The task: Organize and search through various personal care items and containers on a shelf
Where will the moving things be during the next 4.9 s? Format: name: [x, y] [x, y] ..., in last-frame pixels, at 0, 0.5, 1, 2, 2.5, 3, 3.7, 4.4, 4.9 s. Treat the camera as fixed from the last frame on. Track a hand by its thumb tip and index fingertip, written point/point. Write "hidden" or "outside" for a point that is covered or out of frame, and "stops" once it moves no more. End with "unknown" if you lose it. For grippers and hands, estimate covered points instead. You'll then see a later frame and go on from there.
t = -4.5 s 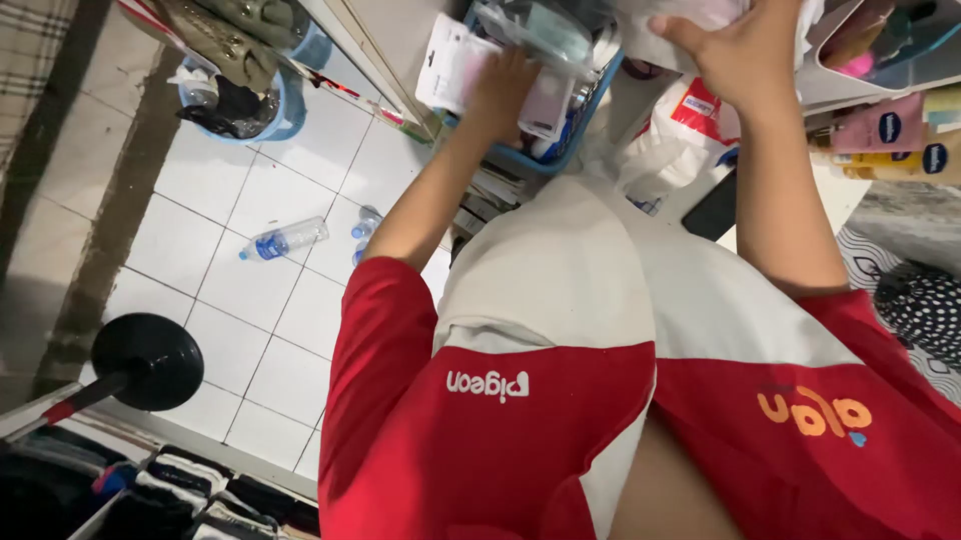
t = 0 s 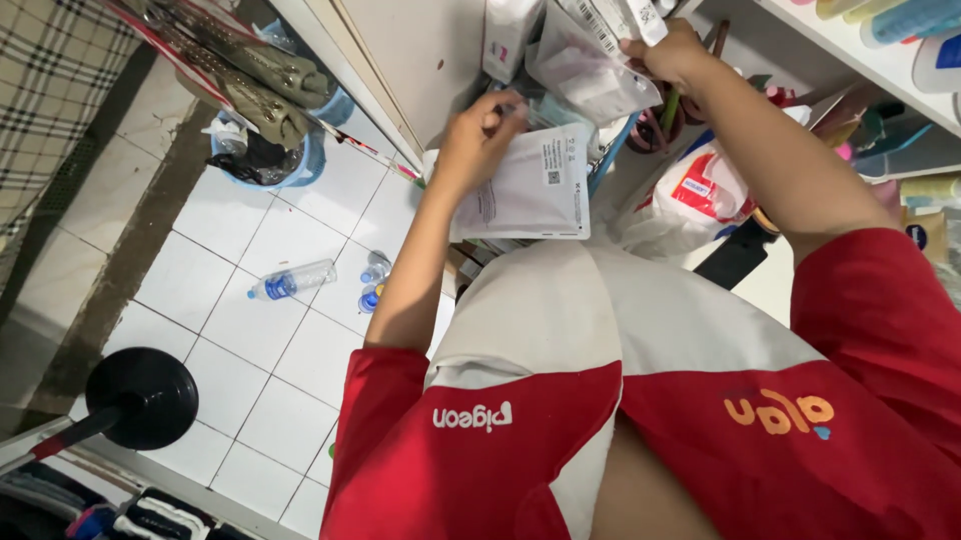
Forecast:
flat white resealable pouches: [522, 186] [522, 186] [522, 186] [522, 186] [522, 186] [522, 186] [522, 186] [534, 240] [543, 268]
clear plastic bag of cotton pads: [586, 72] [600, 79] [581, 97] [595, 98] [600, 103] [595, 111] [589, 159] stops
white packet with barcode label: [616, 21] hidden hidden [614, 51] [606, 58] hidden hidden hidden hidden
large white, blue and red tissue pack: [694, 198] [694, 198] [694, 198] [694, 198] [694, 198] [694, 198] [731, 202] stops
left hand: [521, 114]/[524, 108] [584, 112]/[600, 54] [533, 136]/[577, 100] [577, 123]/[589, 82] [581, 121]/[589, 84] [577, 142]/[572, 87] [568, 145]/[564, 128] [493, 229]/[470, 214] [537, 273]/[531, 281]
right hand: [619, 44]/[631, 36] [619, 46]/[631, 63] unknown

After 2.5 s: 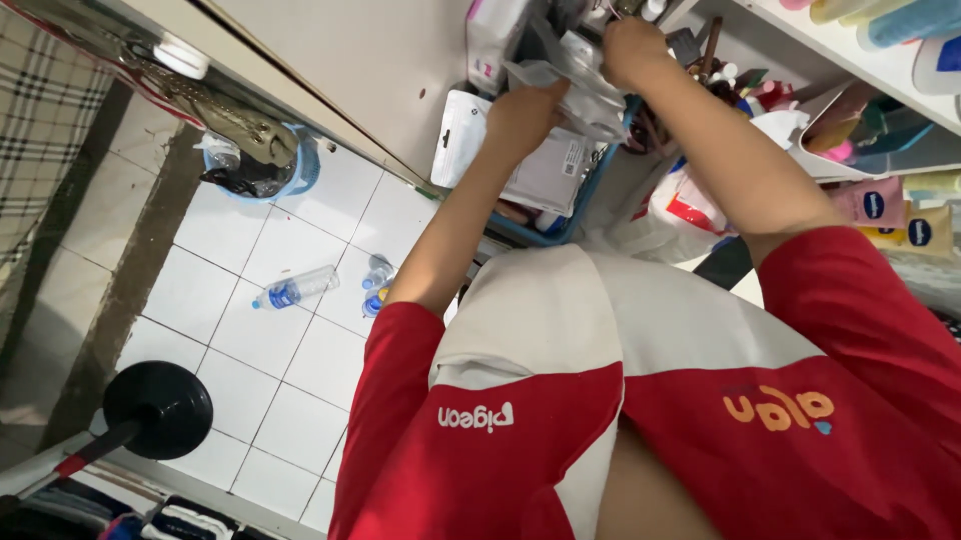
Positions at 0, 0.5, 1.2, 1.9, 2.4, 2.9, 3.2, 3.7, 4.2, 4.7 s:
flat white resealable pouches: [518, 158] [518, 158] [518, 158] [515, 244] [530, 267] [579, 266] [565, 262] hidden hidden hidden
clear plastic bag of cotton pads: [578, 96] [572, 107] [558, 155] stops
large white, blue and red tissue pack: [694, 202] [694, 202] [716, 194] [717, 204] [717, 204] [717, 204] [717, 204] [732, 195] [729, 207] [677, 203]
blue and white checked cloth: hidden hidden [642, 261] [642, 261] [642, 261] [642, 261] [642, 261] [656, 243] [864, 284] [760, 305]
left hand: [560, 115]/[567, 76] [557, 138]/[548, 83] [547, 143]/[543, 124] [474, 235]/[450, 221] [524, 272]/[520, 280] [550, 248]/[546, 252] [560, 269]/[552, 253] [713, 237]/[687, 158] [693, 249]/[666, 183] [613, 238]/[592, 203]
right hand: [608, 66]/[619, 57] [653, 100]/[650, 93] [696, 199]/[788, 172] [562, 221]/[565, 205] [563, 284]/[569, 286] [625, 290]/[620, 288] [679, 276]/[685, 288] [652, 244]/[675, 232] [834, 289]/[875, 275] [780, 315]/[771, 302]

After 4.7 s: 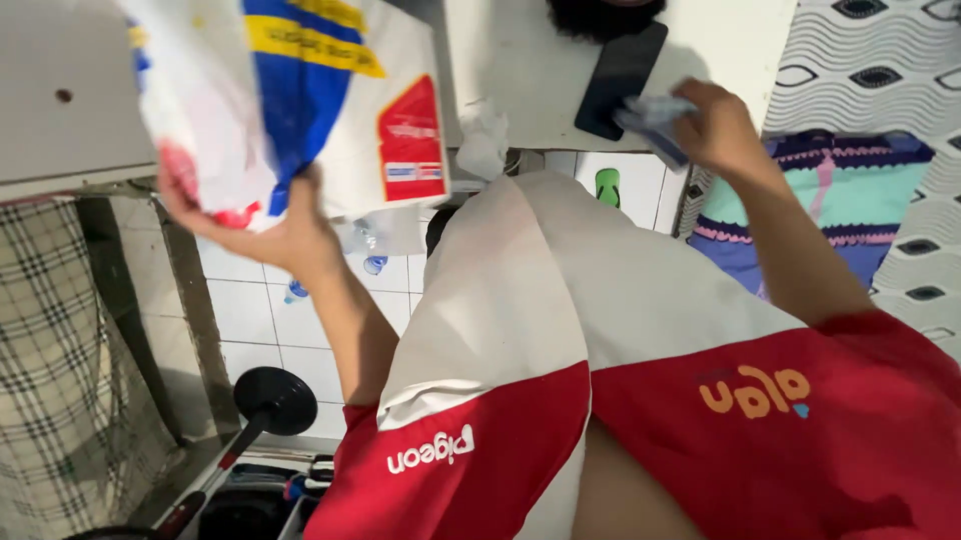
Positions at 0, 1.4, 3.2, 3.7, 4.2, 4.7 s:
large white, blue and red tissue pack: [293, 105] [259, 157] hidden hidden [807, 48] [807, 48]
blue and white checked cloth: [655, 120] [496, 48] [800, 171] [780, 173] [764, 183] [736, 176]
crumpled white tissue: [483, 138] hidden [869, 188] [853, 189] [822, 195] [779, 181]
left hand: [301, 168]/[167, 167] [262, 223]/[123, 222] unknown
right hand: [681, 121]/[668, 110] [505, 125]/[481, 108] [775, 162]/[826, 141] [761, 167]/[806, 147] [760, 183]/[804, 163] [730, 176]/[768, 146]

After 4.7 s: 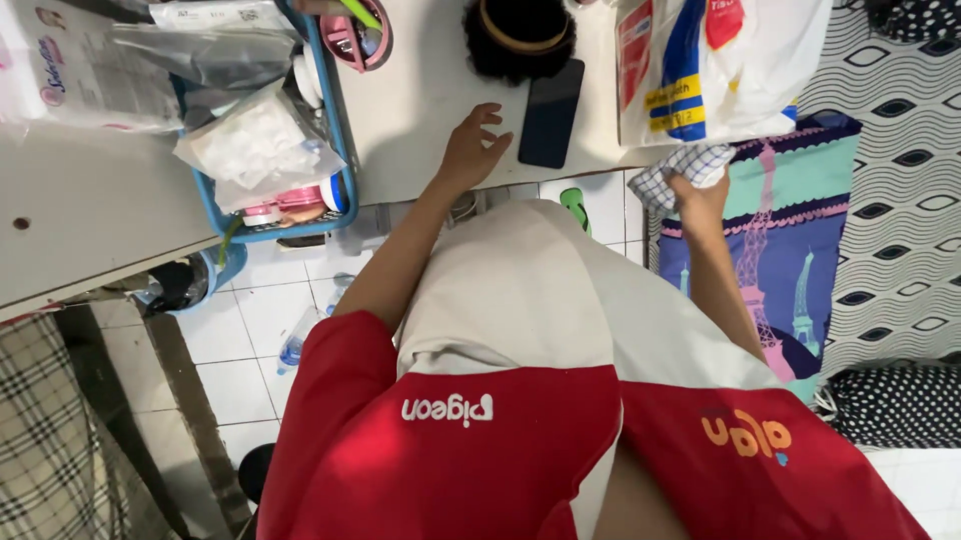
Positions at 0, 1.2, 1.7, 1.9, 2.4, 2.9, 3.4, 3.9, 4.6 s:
blue and white checked cloth: [676, 174] [405, 139] [266, 234] [203, 248] [185, 260] [183, 257] [219, 284] [233, 258] [317, 206]
crumpled white tissue: [703, 174] [439, 144] [324, 215] [264, 214] [212, 171] [352, 143] [402, 108] [437, 85] [414, 105]
black furry hair accessory with tan band: [518, 33] [518, 33] [456, 41] [321, 66] hidden hidden hidden hidden [188, 92]
left hand: [512, 133]/[501, 106] [435, 140]/[433, 130] [295, 222]/[290, 212] [220, 227]/[228, 221] [200, 240]/[201, 239] [152, 268]/[176, 234] [200, 287]/[221, 264] [222, 261]/[234, 251] [301, 207]/[319, 189]
right hand: [669, 175]/[697, 142] [459, 172]/[454, 86] [485, 56]/[459, 20] [343, 61]/[277, 27] [203, 190]/[164, 162] [356, 129]/[347, 97] [429, 94]/[407, 73] [472, 121]/[431, 103] [427, 88]/[421, 86]

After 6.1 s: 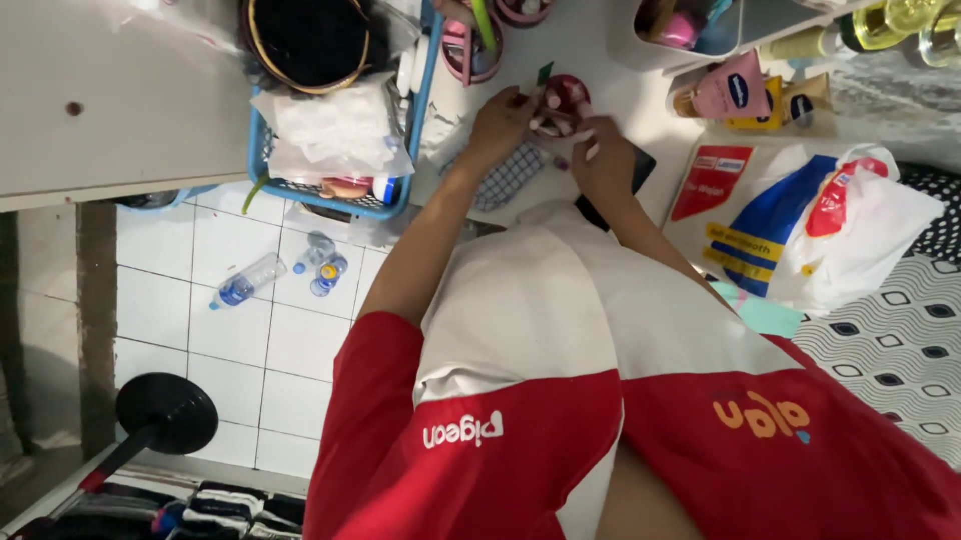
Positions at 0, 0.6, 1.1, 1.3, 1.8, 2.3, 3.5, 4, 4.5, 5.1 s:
small bottle with green cap: hidden hidden hidden hidden hidden hidden hidden [630, 144] [633, 110] [633, 110]
slim pink cosmetic stick: [571, 138] [572, 128] [573, 120] [574, 117] [563, 108] hidden hidden hidden hidden hidden
left hand: [538, 95]/[518, 87] [570, 120]/[586, 108] [596, 100]/[601, 56] [556, 78]/[558, 68] [546, 134]/[535, 127] [565, 102]/[565, 100] [548, 115]/[556, 109] unknown
right hand: [584, 139]/[578, 128] [596, 109]/[600, 81] [577, 132]/[581, 119] [594, 125]/[599, 115] [573, 119]/[569, 97] [601, 135]/[599, 122] [584, 142]/[578, 142] [637, 151]/[642, 148] [572, 151]/[567, 142] [566, 180]/[571, 166]

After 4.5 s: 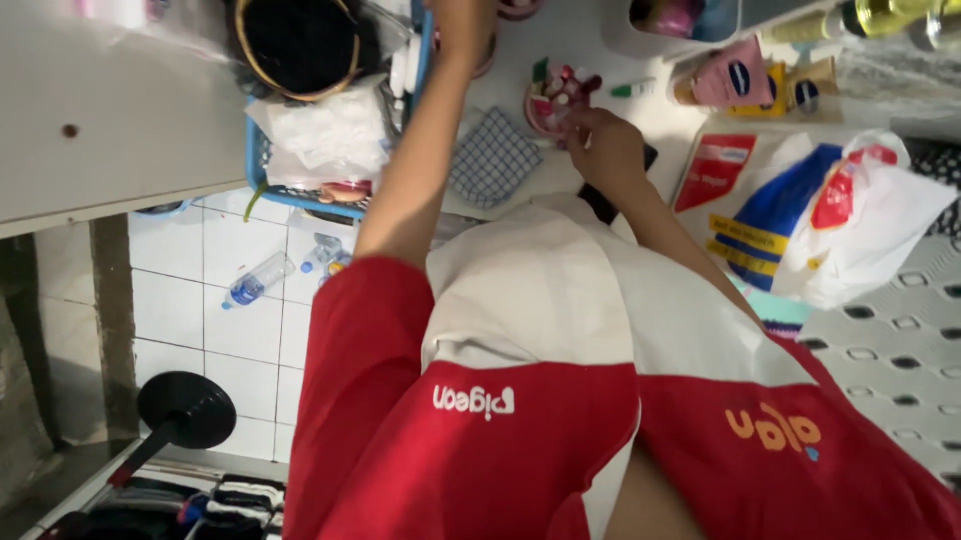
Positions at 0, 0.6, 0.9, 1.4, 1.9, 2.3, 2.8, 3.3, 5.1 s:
small vial with purple cap: [556, 144] [551, 148] [612, 148] [565, 131] hidden hidden hidden hidden hidden
slim pink cosmetic stick: hidden hidden hidden hidden hidden hidden hidden [575, 102] [445, 62]
slim white cosmetic tube: hidden hidden hidden hidden hidden hidden [578, 113] [605, 127] hidden
right hand: [571, 135]/[565, 126] [568, 165]/[572, 152] [603, 153]/[621, 154] [567, 134]/[563, 127] [587, 138]/[584, 144] [578, 137]/[578, 156] [575, 128]/[588, 130] [607, 137]/[602, 132] outside

